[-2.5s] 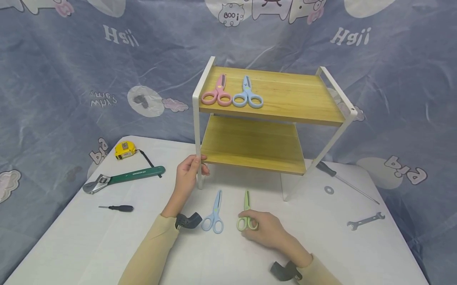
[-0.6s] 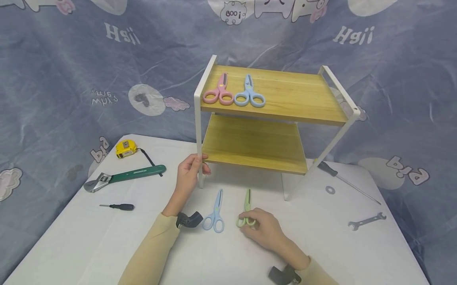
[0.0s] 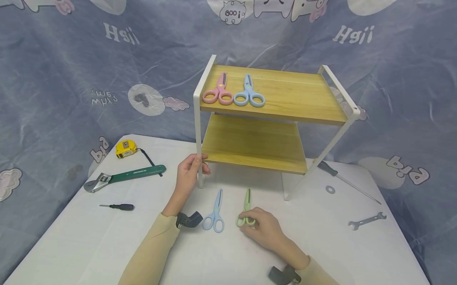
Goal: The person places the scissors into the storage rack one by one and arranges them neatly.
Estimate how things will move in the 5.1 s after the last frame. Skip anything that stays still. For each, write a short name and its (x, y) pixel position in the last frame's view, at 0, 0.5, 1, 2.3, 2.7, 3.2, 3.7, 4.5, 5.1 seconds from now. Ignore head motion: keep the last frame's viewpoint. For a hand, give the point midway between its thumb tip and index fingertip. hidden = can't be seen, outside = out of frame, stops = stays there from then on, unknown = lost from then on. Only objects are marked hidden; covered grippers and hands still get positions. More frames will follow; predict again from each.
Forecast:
green scissors: (247, 210) (247, 210) (247, 209) (246, 208) (259, 198) (276, 174) (276, 160) (292, 134) (309, 117)
right hand: (245, 223) (245, 224) (245, 224) (248, 222) (266, 212) (288, 189) (290, 166) (306, 146) (323, 119)

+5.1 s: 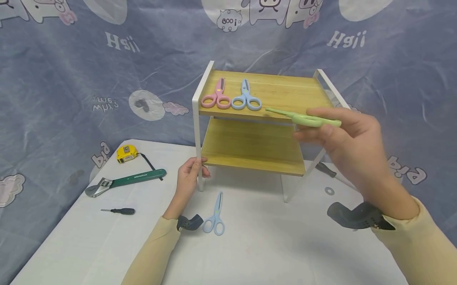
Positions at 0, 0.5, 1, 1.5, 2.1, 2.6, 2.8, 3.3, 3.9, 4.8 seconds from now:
green scissors: (303, 119) (287, 99) (277, 97) (277, 98) (273, 99) stops
right hand: (316, 121) (297, 104) (285, 101) (282, 102) (281, 107) stops

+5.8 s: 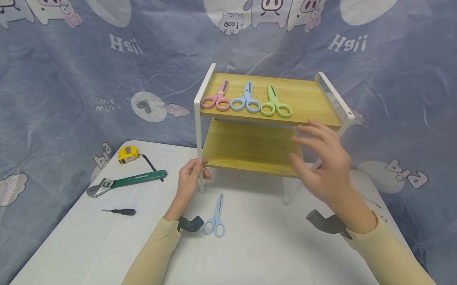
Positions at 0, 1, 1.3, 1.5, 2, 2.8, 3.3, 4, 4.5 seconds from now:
right hand: (298, 146) (253, 201) (240, 209) (235, 215) (231, 223) (226, 232) (223, 235) (226, 237) (228, 235)

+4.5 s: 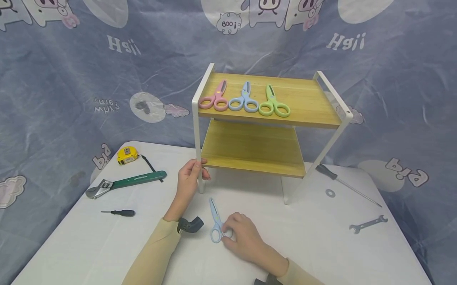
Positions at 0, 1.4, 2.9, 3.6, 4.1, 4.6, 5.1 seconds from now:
light blue scissors: (218, 222) (224, 221) (224, 221) (224, 221) (240, 212) (261, 187) (297, 152)
right hand: (228, 236) (226, 232) (222, 237) (225, 234) (244, 225) (269, 203) (313, 166)

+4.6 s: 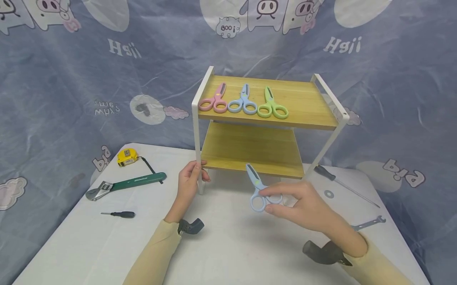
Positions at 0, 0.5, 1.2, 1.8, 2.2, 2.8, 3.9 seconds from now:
light blue scissors: (260, 188) (294, 152) (310, 104) (303, 104) stops
right hand: (268, 203) (310, 166) (316, 112) (309, 111) (310, 111) (308, 114) (327, 110)

